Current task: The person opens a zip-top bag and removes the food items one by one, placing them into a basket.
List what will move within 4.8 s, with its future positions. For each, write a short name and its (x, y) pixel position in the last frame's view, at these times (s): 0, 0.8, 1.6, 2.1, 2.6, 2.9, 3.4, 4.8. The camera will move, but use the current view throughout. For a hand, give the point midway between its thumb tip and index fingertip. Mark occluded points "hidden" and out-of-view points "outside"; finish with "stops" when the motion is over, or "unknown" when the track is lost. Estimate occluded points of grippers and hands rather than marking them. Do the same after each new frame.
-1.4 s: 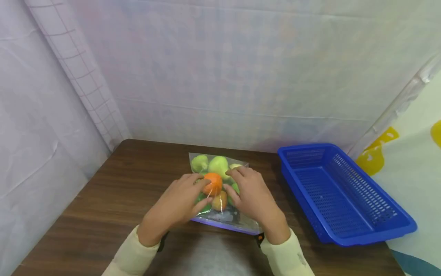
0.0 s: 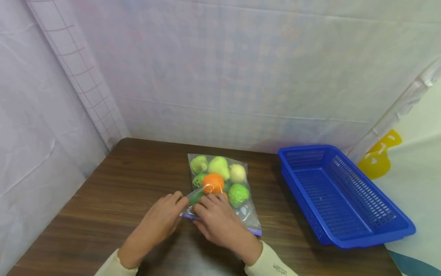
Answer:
clear zip-top bag of fruit: (220, 192) (224, 181) (226, 177) (225, 176) (222, 176) (221, 176) (218, 177) (214, 176)
orange: (213, 184) (218, 175) (217, 174) (217, 173) (214, 172) (214, 171) (212, 170) (210, 168)
smooth dark green lime: (196, 199) hidden hidden hidden hidden hidden (203, 188) (202, 184)
left hand: (182, 209) (190, 193) (193, 194) (193, 196) (190, 193) (188, 192) (187, 190) (179, 182)
right hand: (193, 216) (194, 196) (198, 192) (199, 193) (202, 192) (204, 191) (210, 188) (229, 179)

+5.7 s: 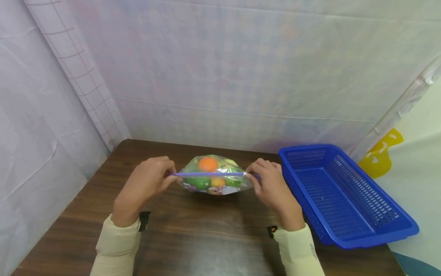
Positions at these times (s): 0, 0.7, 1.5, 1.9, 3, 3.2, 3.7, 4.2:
clear zip-top bag of fruit: (213, 175) (210, 173) (211, 174) (212, 176) (222, 187) (221, 187) (222, 187) (224, 190)
orange: (208, 166) (204, 163) (203, 166) (203, 169) (214, 177) (214, 177) (214, 177) hidden
smooth dark green lime: (200, 181) (196, 179) (197, 185) (198, 190) (205, 198) stops
left hand: (176, 179) (171, 177) (183, 183) (190, 188) (207, 171) (207, 170) (209, 174) (216, 180)
right hand: (244, 175) (255, 172) (255, 174) (254, 176) (257, 181) (250, 177) (207, 193) (215, 192)

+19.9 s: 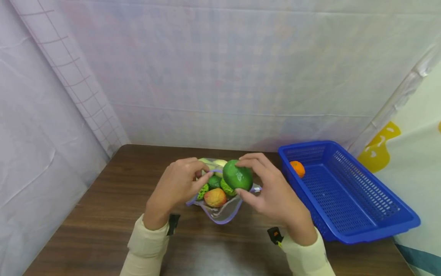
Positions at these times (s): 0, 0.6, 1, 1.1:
smooth dark green lime: (238, 176) (266, 160) (276, 154) (275, 155)
right hand: (235, 179) (262, 164) (271, 156) (271, 157)

